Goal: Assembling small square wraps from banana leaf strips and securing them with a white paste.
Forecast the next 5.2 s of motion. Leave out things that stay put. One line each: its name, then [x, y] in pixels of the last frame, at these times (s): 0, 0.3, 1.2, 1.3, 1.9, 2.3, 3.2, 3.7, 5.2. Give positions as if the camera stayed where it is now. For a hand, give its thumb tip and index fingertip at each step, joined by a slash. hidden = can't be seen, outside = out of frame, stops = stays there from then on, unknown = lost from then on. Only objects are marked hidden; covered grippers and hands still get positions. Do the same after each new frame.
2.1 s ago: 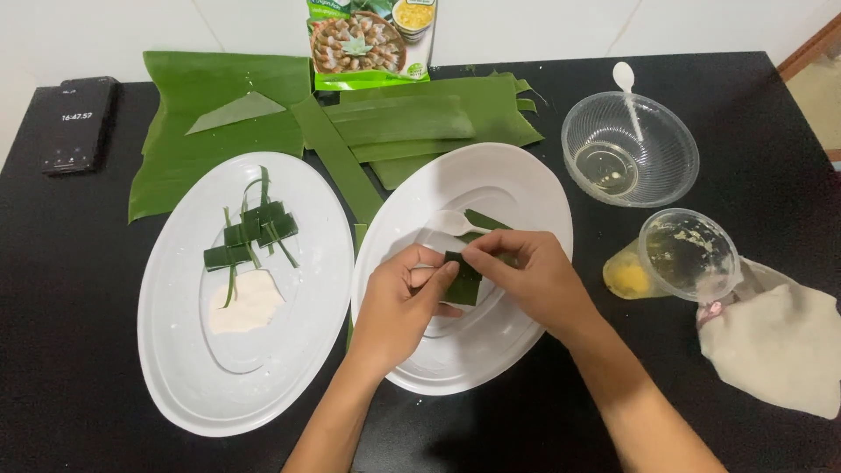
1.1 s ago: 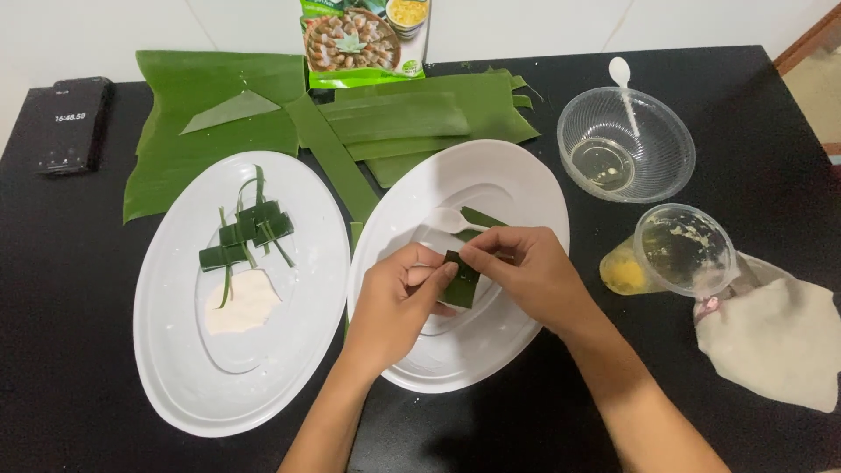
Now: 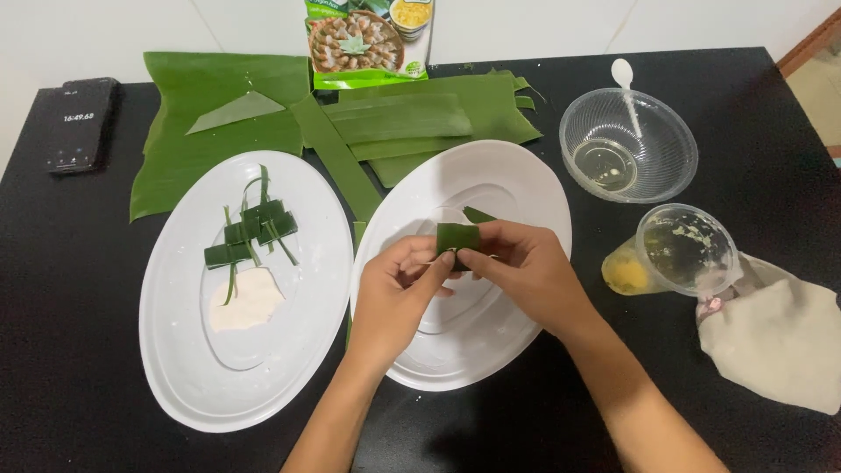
small folded banana leaf wrap: [457, 244] [456, 253] [453, 259] [454, 260] [455, 260] [457, 262] [452, 252] [433, 244] [312, 211]
long banana leaf strip: [350, 328] [350, 328] [350, 328] [350, 328] [350, 328] [350, 328] [350, 328] [350, 328] [347, 223]
left hand: [455, 259]/[458, 244] [446, 258]/[450, 237] [449, 266]/[443, 235] [448, 267]/[440, 234] [450, 263]/[426, 241] [455, 261]/[422, 238] [450, 251]/[416, 237] [428, 248]/[439, 236] [307, 218]/[311, 195]
right hand: [461, 258]/[457, 240] [466, 257]/[458, 234] [474, 245]/[460, 238] [467, 249]/[459, 246] [462, 249]/[461, 252] [454, 250]/[450, 247] [460, 242]/[456, 244] [444, 246]/[446, 244] [352, 157]/[345, 151]

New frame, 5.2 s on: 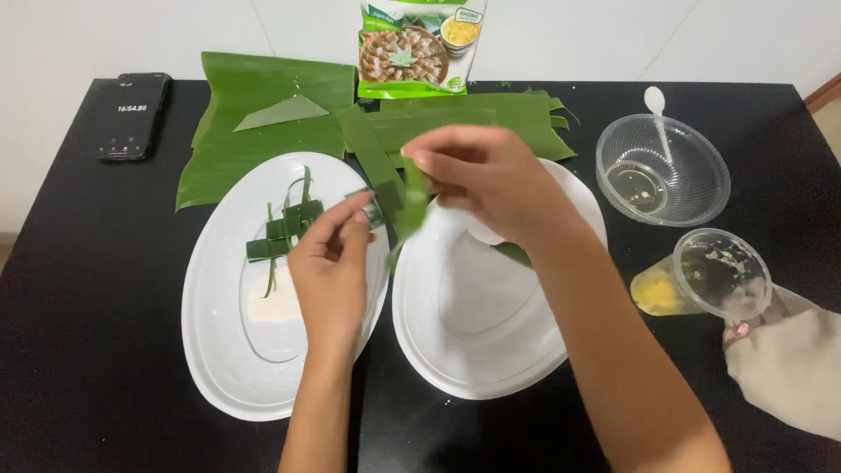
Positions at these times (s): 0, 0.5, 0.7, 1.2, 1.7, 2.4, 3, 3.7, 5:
small folded banana leaf wrap: [368, 210] [462, 249] [459, 249] [464, 252] [471, 246] hidden hidden [515, 270] [519, 272]
long banana leaf strip: [407, 223] [477, 361] [484, 361] [494, 362] [492, 363] [466, 343] [445, 328] [495, 310] [495, 310]
thin banana leaf tie: hidden hidden hidden hidden hidden [489, 308] [494, 314] [514, 280] [534, 250]
left hand: [363, 216]/[368, 196] [477, 256]/[475, 245] [467, 258]/[471, 249] [469, 257]/[475, 252] [475, 258]/[486, 254] unknown
right hand: [416, 162]/[407, 156] [478, 259]/[477, 244] [480, 259]/[478, 248] [479, 261]/[479, 253] [484, 250]/[485, 251] [527, 226]/[528, 222] [541, 222]/[535, 213] [546, 220]/[544, 203] [539, 222]/[537, 216]

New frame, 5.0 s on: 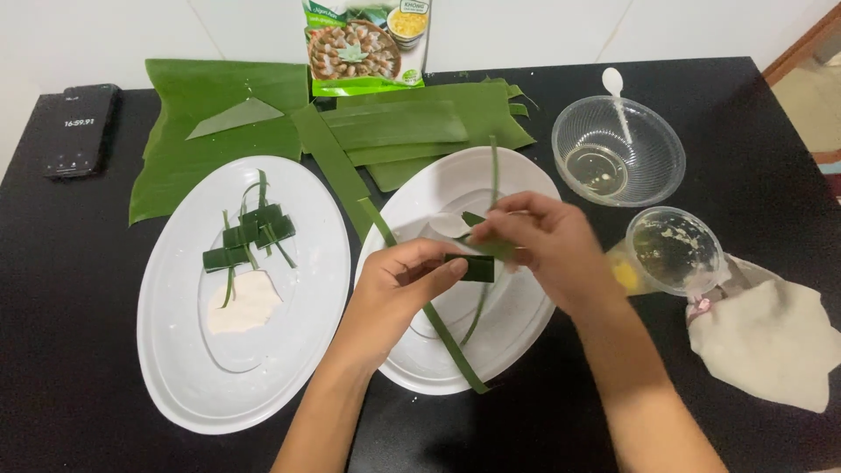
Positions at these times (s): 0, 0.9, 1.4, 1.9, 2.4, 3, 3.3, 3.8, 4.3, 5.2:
small folded banana leaf wrap: [470, 268] [484, 273] [470, 269] [472, 272] [460, 268] [458, 269] [443, 256] [429, 238] [436, 241] [462, 283]
thin banana leaf tie: [491, 243] [478, 256] [469, 245] [470, 254] [460, 251] [458, 251] [450, 256] [438, 254] [440, 262] [457, 270]
left hand: [468, 261]/[473, 251] [481, 269]/[483, 266] [474, 265]/[474, 263] [472, 269]/[472, 266] [460, 267]/[460, 266] [456, 268]/[455, 268] [450, 256]/[450, 256] [419, 234]/[424, 236] [425, 237]/[430, 240] [463, 276]/[464, 274]
right hand: [494, 215]/[493, 209] [473, 219]/[472, 209] [470, 223]/[467, 217] [466, 231]/[465, 226] [466, 236]/[465, 229] [471, 240]/[466, 230] [470, 251]/[459, 243] [452, 287]/[450, 260] [444, 281]/[444, 268] [472, 262]/[458, 241]

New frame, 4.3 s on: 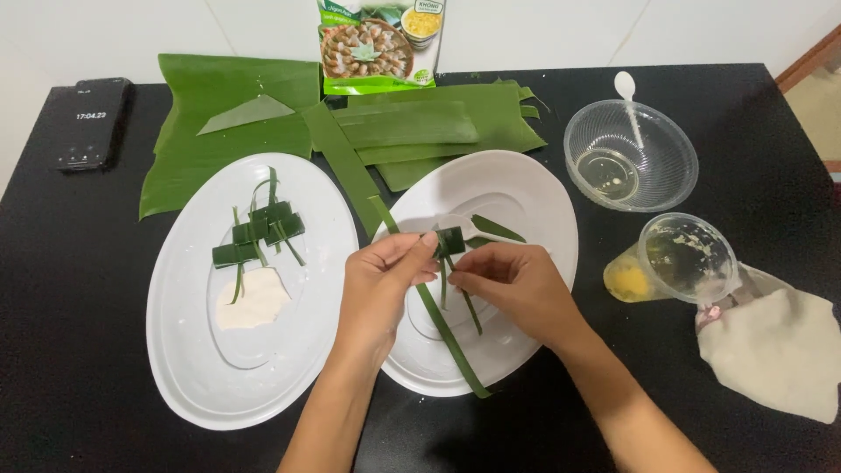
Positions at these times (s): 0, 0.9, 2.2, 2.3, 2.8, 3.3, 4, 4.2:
small folded banana leaf wrap: [447, 242] [471, 285] [463, 277] [464, 277] [459, 284] [464, 275] stops
thin banana leaf tie: [449, 263] [466, 271] [498, 260] [499, 260] [492, 265] [469, 271] [465, 266] [467, 263]
left hand: [436, 238]/[440, 241] [473, 277]/[474, 275] [458, 282]/[457, 287] [455, 283]/[455, 288] [451, 289]/[448, 297] [444, 281]/[446, 279] [462, 271]/[443, 253] [458, 267]/[448, 259]
right hand: [453, 282]/[453, 269] [482, 264]/[468, 242] [472, 275]/[472, 266] [472, 274]/[472, 266] [465, 279]/[465, 274] [466, 271]/[473, 272] [473, 271]/[474, 266] [477, 272]/[472, 266]

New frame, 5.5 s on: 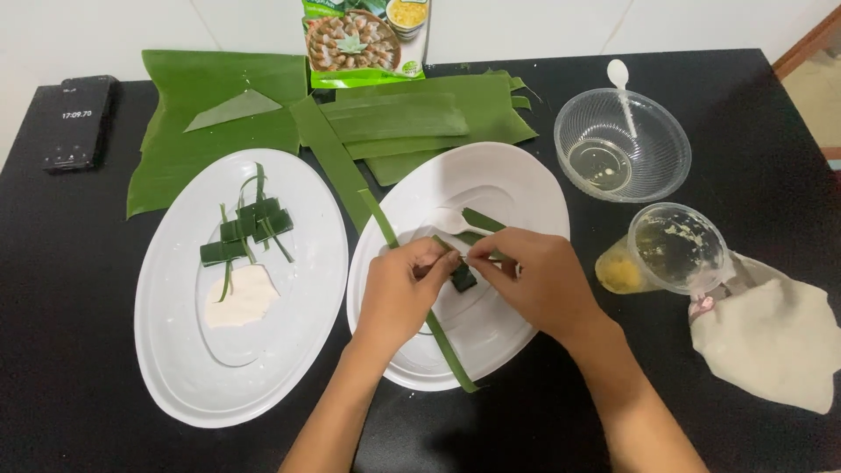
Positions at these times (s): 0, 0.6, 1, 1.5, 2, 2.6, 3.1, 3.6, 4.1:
small folded banana leaf wrap: [463, 276] [460, 280] [458, 284] [460, 279] [455, 257] [447, 243] [443, 245] [437, 247] [457, 249]
thin banana leaf tie: [459, 258] [456, 257] [454, 261] [456, 268] [448, 256] [444, 237] [439, 237] [426, 239] [445, 243]
left hand: [451, 259]/[454, 273] [453, 259]/[454, 279] [455, 259]/[460, 260] [450, 277]/[446, 287] [429, 260]/[431, 267] [417, 239]/[424, 237] [419, 234]/[419, 237] [433, 244]/[401, 217] [452, 248]/[408, 205]
right hand: [478, 262]/[471, 253] [470, 270]/[465, 254] [462, 264]/[460, 253] [479, 266]/[466, 261] [488, 256]/[484, 257] [490, 248]/[478, 246] [491, 252]/[460, 249] [472, 259]/[456, 245] [464, 256]/[466, 253]

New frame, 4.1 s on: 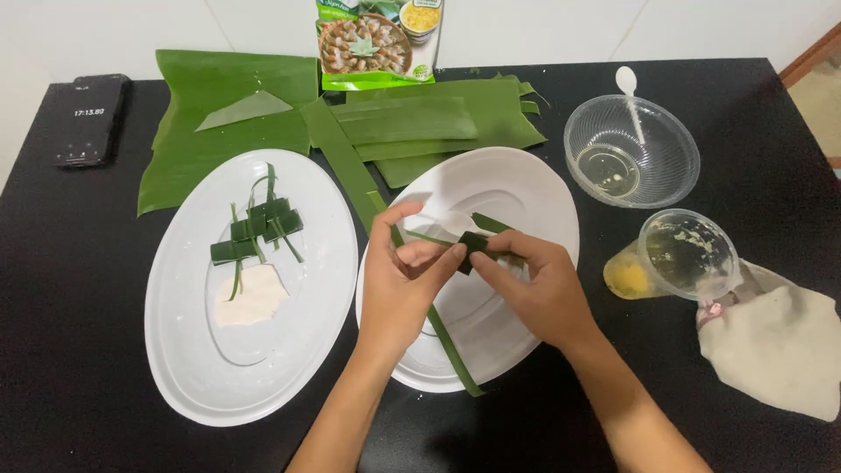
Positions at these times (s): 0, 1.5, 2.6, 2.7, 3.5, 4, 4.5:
small folded banana leaf wrap: [470, 251] hidden [293, 198] [289, 197] stops
long banana leaf strip: [432, 313] [432, 313] [432, 313] [432, 313] [453, 318] [433, 294] [408, 273]
thin banana leaf tie: [459, 246] hidden [288, 191] stops
small rectangular banana leaf piece: [491, 229] [491, 229] [491, 229] [491, 229] [496, 240] [489, 248] [493, 224]
left hand: [465, 250]/[421, 207] [262, 179]/[270, 175] [280, 233]/[295, 210] [281, 236]/[294, 210] [444, 279]/[453, 260] [422, 313]/[430, 294] [393, 286]/[397, 268]
right hand: [475, 259]/[477, 256] [474, 264]/[475, 243] [470, 270]/[467, 254] [480, 263]/[475, 249] [503, 244]/[504, 227] [498, 242]/[502, 241] [508, 231]/[510, 218]

